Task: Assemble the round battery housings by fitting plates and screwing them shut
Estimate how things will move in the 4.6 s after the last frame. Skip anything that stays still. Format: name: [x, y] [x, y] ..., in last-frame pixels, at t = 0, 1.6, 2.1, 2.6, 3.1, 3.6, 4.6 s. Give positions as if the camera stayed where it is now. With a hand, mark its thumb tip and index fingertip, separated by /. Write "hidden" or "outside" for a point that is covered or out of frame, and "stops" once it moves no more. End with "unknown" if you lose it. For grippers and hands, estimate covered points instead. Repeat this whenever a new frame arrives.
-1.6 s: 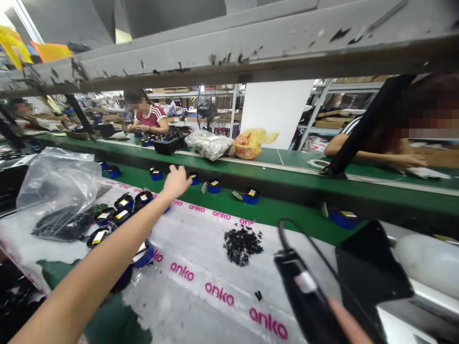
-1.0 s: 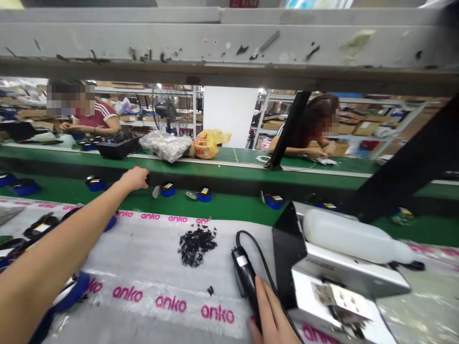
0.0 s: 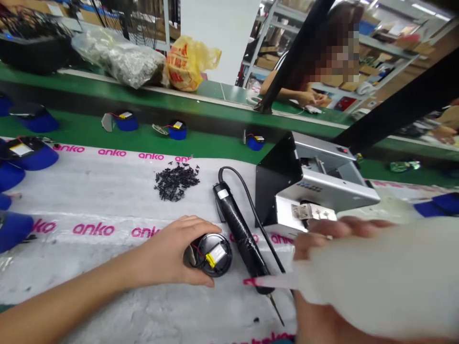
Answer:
white plastic squeeze bottle: [380, 282] [451, 102] [327, 147] stops
round circuit board plate: [190, 256] [191, 247] [195, 246] [234, 261] [235, 270] [220, 265] [210, 255]
left hand: [209, 283]/[222, 238] [186, 248]/[209, 231] [199, 241]/[203, 226] [192, 215]/[195, 211] [181, 195]/[187, 198] [178, 194]/[184, 195] [193, 245]/[209, 246]
right hand: [434, 286]/[355, 202] [345, 156]/[399, 86] [259, 258]/[247, 220] [236, 273]/[226, 244] [236, 281]/[235, 246] [220, 274]/[217, 242] [212, 266]/[211, 243]

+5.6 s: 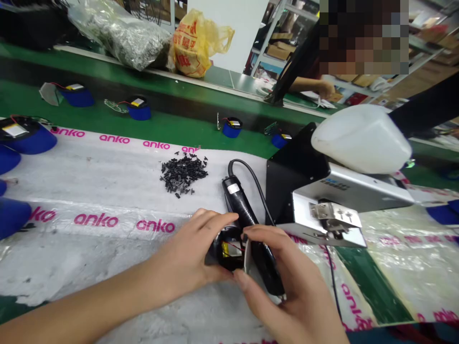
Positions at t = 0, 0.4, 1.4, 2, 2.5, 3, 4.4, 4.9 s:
round blue battery housing: [228, 248] [227, 248] [225, 247] [219, 247] [221, 246] [222, 248] hidden hidden
round circuit board plate: [247, 256] [248, 265] [239, 269] [230, 250] [229, 247] [224, 247] hidden hidden
left hand: [230, 270]/[239, 218] [225, 276]/[236, 256] [234, 246]/[227, 217] [223, 273]/[240, 230] [225, 247]/[242, 226] [226, 240]/[237, 224] unknown
right hand: [244, 265]/[246, 238] [242, 277]/[252, 249] [240, 277]/[240, 247] [232, 262]/[221, 242] [231, 259]/[220, 244] [234, 255]/[223, 238] [373, 195]/[377, 187] [382, 224]/[386, 206]

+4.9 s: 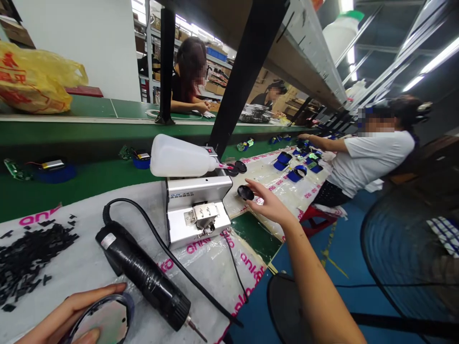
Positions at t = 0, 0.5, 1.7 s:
round black cover: [245, 192] [171, 321] outside
right hand: [244, 196]/[243, 182] [185, 339]/[155, 291] outside/[62, 333]

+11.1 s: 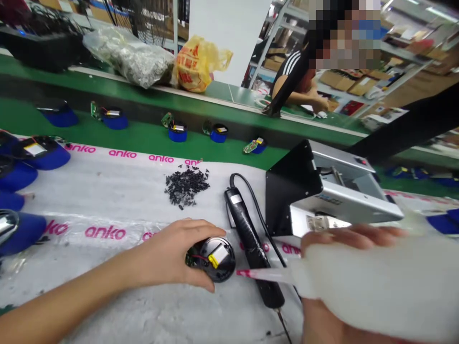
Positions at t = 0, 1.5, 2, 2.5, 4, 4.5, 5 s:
white plastic squeeze bottle: hidden [362, 158] [343, 160] [351, 155] [365, 170] stops
round circuit board plate: [192, 258] [188, 251] [188, 251] [188, 252] [200, 236] [226, 257] [234, 266]
left hand: [217, 293]/[227, 239] [203, 264]/[222, 236] unknown

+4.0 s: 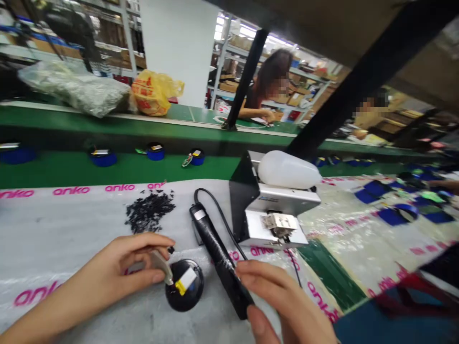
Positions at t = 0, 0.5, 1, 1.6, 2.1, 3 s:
round blue battery housing: [184, 284] [174, 287] [181, 282] [175, 281] [174, 280] [184, 283]
round circuit board plate: [162, 266] [184, 282] [195, 289] [175, 283] [174, 277] [201, 290]
left hand: [165, 270]/[176, 247] [155, 233]/[166, 232] [152, 221]/[157, 226] [163, 264]/[164, 259] [165, 266]/[169, 262] [191, 307]/[201, 260]

